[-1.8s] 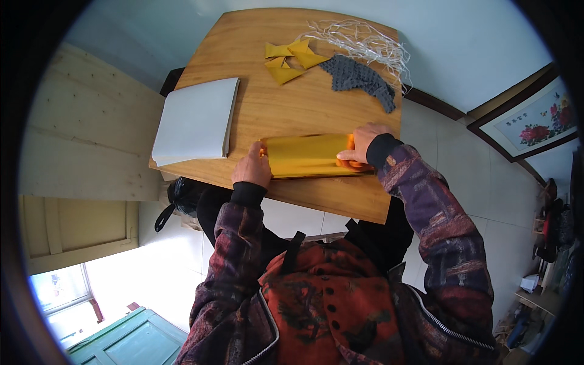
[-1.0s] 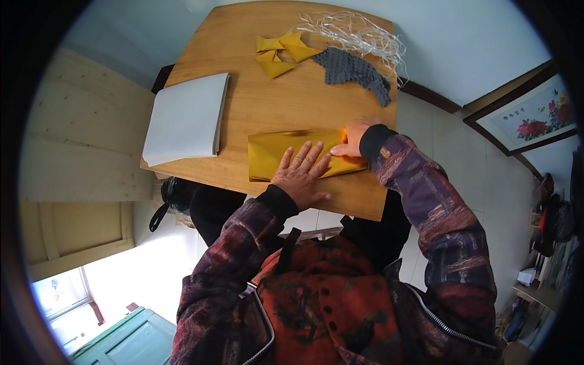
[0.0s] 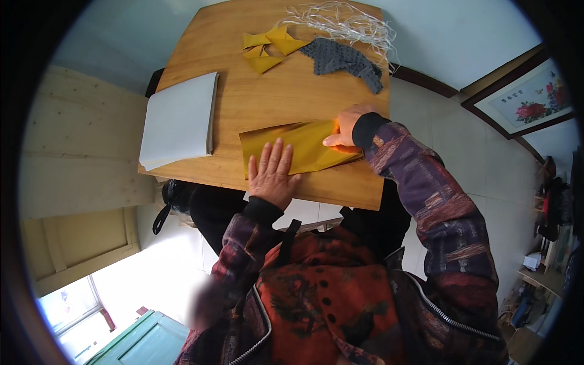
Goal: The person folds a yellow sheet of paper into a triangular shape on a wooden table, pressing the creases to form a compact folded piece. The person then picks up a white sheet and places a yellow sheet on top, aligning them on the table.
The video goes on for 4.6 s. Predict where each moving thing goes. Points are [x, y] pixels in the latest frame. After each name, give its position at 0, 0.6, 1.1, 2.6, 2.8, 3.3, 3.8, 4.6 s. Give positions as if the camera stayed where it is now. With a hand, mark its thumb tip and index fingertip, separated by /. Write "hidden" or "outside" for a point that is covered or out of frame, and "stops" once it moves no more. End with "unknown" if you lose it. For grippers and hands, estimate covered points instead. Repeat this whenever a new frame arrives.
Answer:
folded shiny yellow paper sheet: [299, 149] [299, 147] [298, 149] [297, 148] [300, 146] [299, 146] [283, 150] [284, 150]
left hand: [298, 177]/[287, 146] [305, 156]/[302, 131] [326, 200]/[329, 159] [352, 199]/[354, 160] [349, 212]/[355, 173] [312, 184]/[312, 152] [291, 185]/[291, 150] unknown
right hand: [326, 143]/[348, 130] [325, 142]/[347, 128] [325, 144]/[345, 128] [328, 144]/[348, 126] [324, 142]/[347, 125] [357, 125]/[359, 114] [350, 191]/[357, 169] [325, 201]/[334, 170]

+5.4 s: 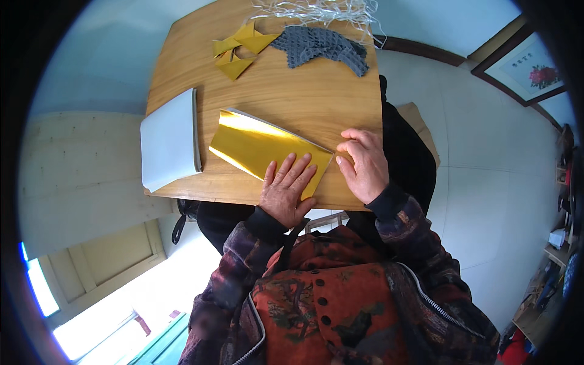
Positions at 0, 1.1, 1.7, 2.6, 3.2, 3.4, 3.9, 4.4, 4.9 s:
right hand: [342, 160]/[343, 151] [338, 158]/[338, 151] [336, 160]/[337, 151] [333, 157]/[336, 154] [333, 150]/[337, 150] [332, 149]/[338, 151] [332, 149]/[338, 150] [333, 149]/[336, 145] [323, 156]/[309, 142]

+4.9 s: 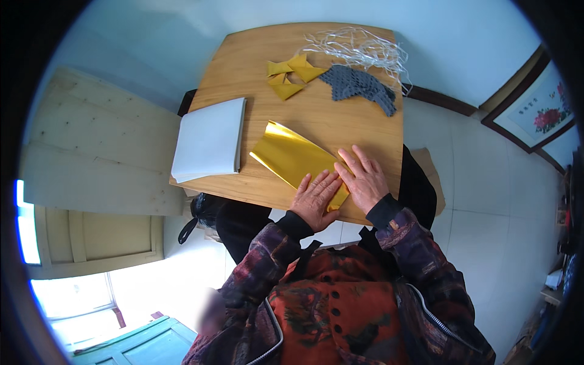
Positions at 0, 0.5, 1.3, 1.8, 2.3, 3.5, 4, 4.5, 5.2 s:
left hand: [337, 214]/[339, 178] [326, 177]/[327, 149] [328, 176]/[327, 148] [327, 229]/[338, 197] [345, 206]/[342, 178] [349, 212]/[349, 179] [337, 212]/[346, 182] [304, 166]/[302, 138] [320, 196]/[325, 170]
right hand: [349, 180]/[339, 166] [352, 181]/[339, 166] [348, 179]/[338, 164] [351, 178]/[339, 161] [352, 176]/[341, 162] [364, 190]/[359, 172] [339, 212]/[351, 179] [335, 216]/[352, 182] [328, 213]/[347, 180]

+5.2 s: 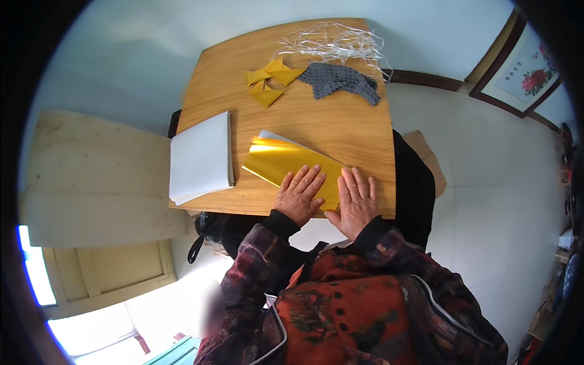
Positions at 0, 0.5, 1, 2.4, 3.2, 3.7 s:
left hand: [318, 197]/[319, 170] [278, 151]/[269, 130] [276, 177]/[269, 159] [257, 139]/[253, 142] [258, 139]/[253, 141] [258, 137]/[256, 135]

